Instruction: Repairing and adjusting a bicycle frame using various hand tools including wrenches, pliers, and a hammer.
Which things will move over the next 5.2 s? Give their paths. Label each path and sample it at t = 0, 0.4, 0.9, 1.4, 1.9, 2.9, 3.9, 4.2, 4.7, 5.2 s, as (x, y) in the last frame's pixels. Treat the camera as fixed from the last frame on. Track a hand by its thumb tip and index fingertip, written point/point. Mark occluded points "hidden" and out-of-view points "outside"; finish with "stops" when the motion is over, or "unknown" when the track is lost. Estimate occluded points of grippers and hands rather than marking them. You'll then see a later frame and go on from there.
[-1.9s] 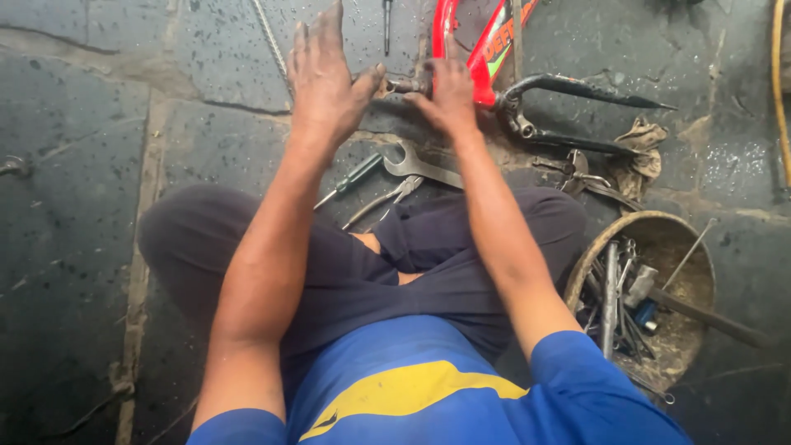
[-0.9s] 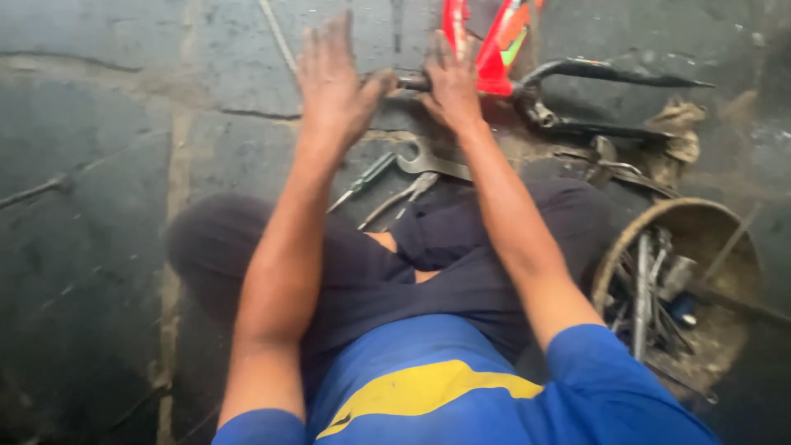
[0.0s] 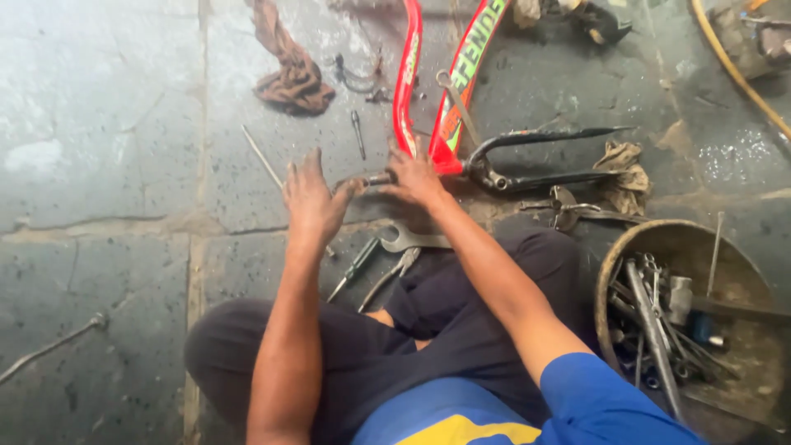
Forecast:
folded banknotes: hidden hidden hidden hidden hidden outside (417, 166) (416, 179) (409, 183) (381, 204)
left hand: (355, 185)/(312, 149) (357, 189)/(317, 154) (355, 196)/(314, 163) (359, 198)/(319, 167) (359, 197)/(321, 165) (360, 199)/(334, 174) (376, 195)/(380, 187) (377, 197)/(370, 192) (379, 202)/(368, 200) (346, 177)/(353, 172)
right hand: (386, 192)/(390, 166) (388, 187)/(390, 170) (382, 198)/(383, 171) (389, 202)/(388, 172) (380, 192)/(388, 164) outside (444, 166)/(430, 154) (441, 179)/(422, 165) (428, 183)/(414, 173) (420, 222)/(408, 225)

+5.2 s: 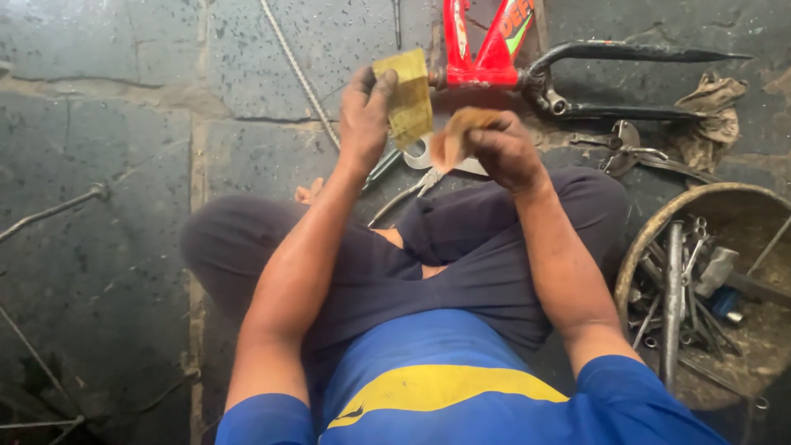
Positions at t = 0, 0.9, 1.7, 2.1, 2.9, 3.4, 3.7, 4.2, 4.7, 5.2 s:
folded banknotes: (426, 114) (421, 115) (440, 123) (493, 126) (539, 307) (544, 292) (546, 294) hidden hidden hidden
left hand: (391, 74)/(398, 70) (406, 92)/(410, 89) (445, 136)/(443, 113) (445, 138)/(463, 98) (449, 171)/(466, 156) (456, 176)/(467, 163) (545, 263)/(566, 253) (553, 301)/(550, 293) (587, 297)/(588, 289) (601, 301)/(603, 293)
right hand: (468, 142)/(453, 145) (455, 107)/(447, 90) (445, 118)/(430, 115) (494, 132)/(492, 116) (525, 312)/(524, 303) (540, 298)/(548, 278) (539, 298)/(541, 281) (531, 285)/(531, 274) (560, 278)/(562, 258) (546, 259)/(554, 242)

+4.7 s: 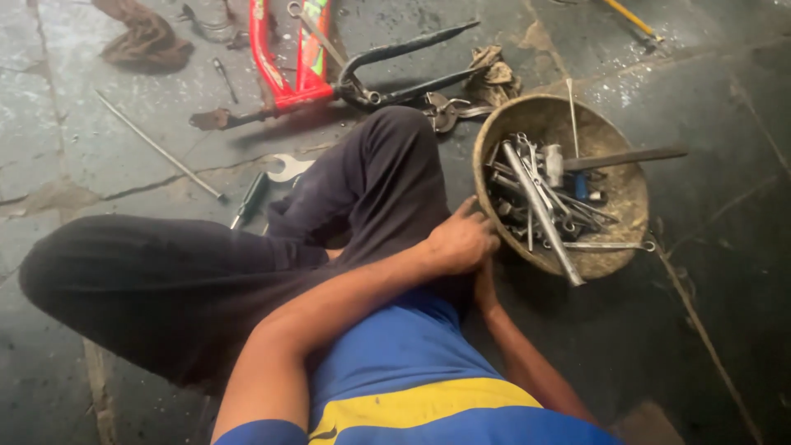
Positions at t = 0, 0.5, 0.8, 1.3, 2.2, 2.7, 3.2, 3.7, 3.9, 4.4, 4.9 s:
red bicycle frame with black fork: (314, 31) (314, 31) (314, 31) (314, 31) (314, 31) (314, 31) (314, 31) (314, 31) (314, 31) (314, 31) (349, 46)
left hand: (488, 251)/(487, 245) (499, 249)/(499, 243) (495, 245)/(493, 240) (494, 238)/(501, 230) (488, 240)/(493, 228) (360, 174)/(353, 160) (245, 184)/(252, 183) (237, 168)/(246, 168) (221, 169)/(228, 171) (198, 183)/(206, 180) (198, 196)/(181, 189)
right hand: (476, 257)/(471, 240) (462, 249)/(462, 232) (481, 212)/(486, 209) (486, 217)/(490, 209) (475, 241)/(471, 231) (442, 175)/(439, 165) (342, 67)/(338, 71) unknown

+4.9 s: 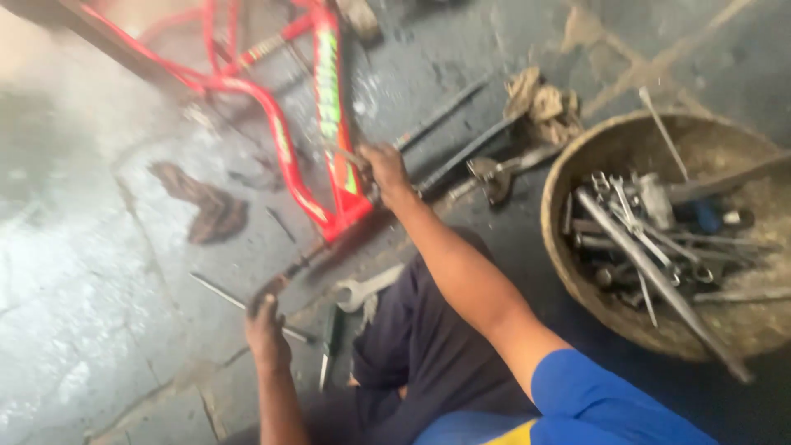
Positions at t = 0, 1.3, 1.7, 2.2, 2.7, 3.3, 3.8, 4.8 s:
red bicycle frame with black fork: (330, 117) (310, 114) stops
left hand: (269, 300)/(260, 292) (287, 269)/(239, 268) (280, 267)/(264, 263) (285, 262)/(263, 260) (288, 266)/(260, 259) (292, 267)/(271, 254) (298, 268)/(261, 254) (299, 265)/(267, 254)
right hand: (362, 149)/(358, 155) (384, 119)/(410, 89) (386, 117)/(404, 92) (382, 120)/(391, 101) (382, 124)/(386, 110) (373, 130)/(371, 129) (362, 128)/(392, 101) (380, 131)/(450, 67)

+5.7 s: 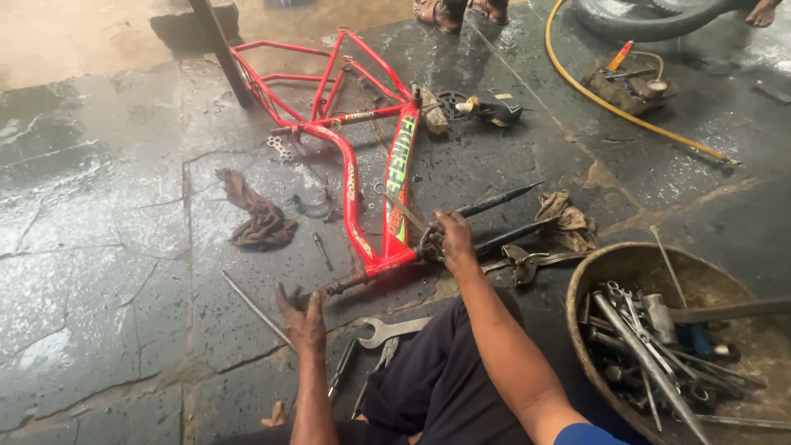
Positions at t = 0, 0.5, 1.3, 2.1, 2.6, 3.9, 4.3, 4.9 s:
red bicycle frame with black fork: (397, 176) (397, 176) (397, 176) (397, 176) (397, 176) (377, 172) (379, 172) (382, 166)
left hand: (315, 294)/(283, 283) (307, 297)/(300, 292) (303, 303)/(305, 301) (298, 300)/(293, 296) (300, 296)/(294, 292) (286, 287)/(286, 284) (282, 283)/(284, 279) (285, 282)/(290, 277)
right hand: (439, 212)/(437, 213) (437, 212)/(435, 213) (427, 215)/(421, 215) (475, 201)/(470, 202) (463, 199)/(459, 199) (429, 247)/(431, 243) (455, 230)/(457, 228) (441, 233)/(445, 231)

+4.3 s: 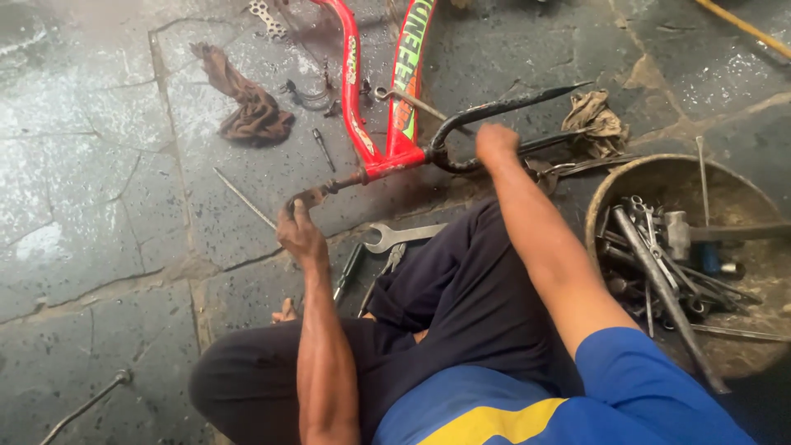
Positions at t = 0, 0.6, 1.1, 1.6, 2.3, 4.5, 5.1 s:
red bicycle frame with black fork: (405, 68) (407, 61) (407, 76) (407, 65) (397, 81) hidden (356, 124)
long ring spanner: (423, 108) (423, 108) (423, 108) (409, 104) (403, 109) (472, 81) hidden
left hand: (297, 202)/(298, 197) (300, 201)/(304, 195) (304, 210)/(301, 202) (294, 217)/(292, 216) (302, 218)/(290, 229) unknown
right hand: (483, 144)/(484, 142) (465, 147)/(469, 144) (432, 119)/(448, 114) (431, 114)/(453, 122) (422, 143)/(446, 156) (486, 43)/(490, 35) (399, 128)/(401, 123)

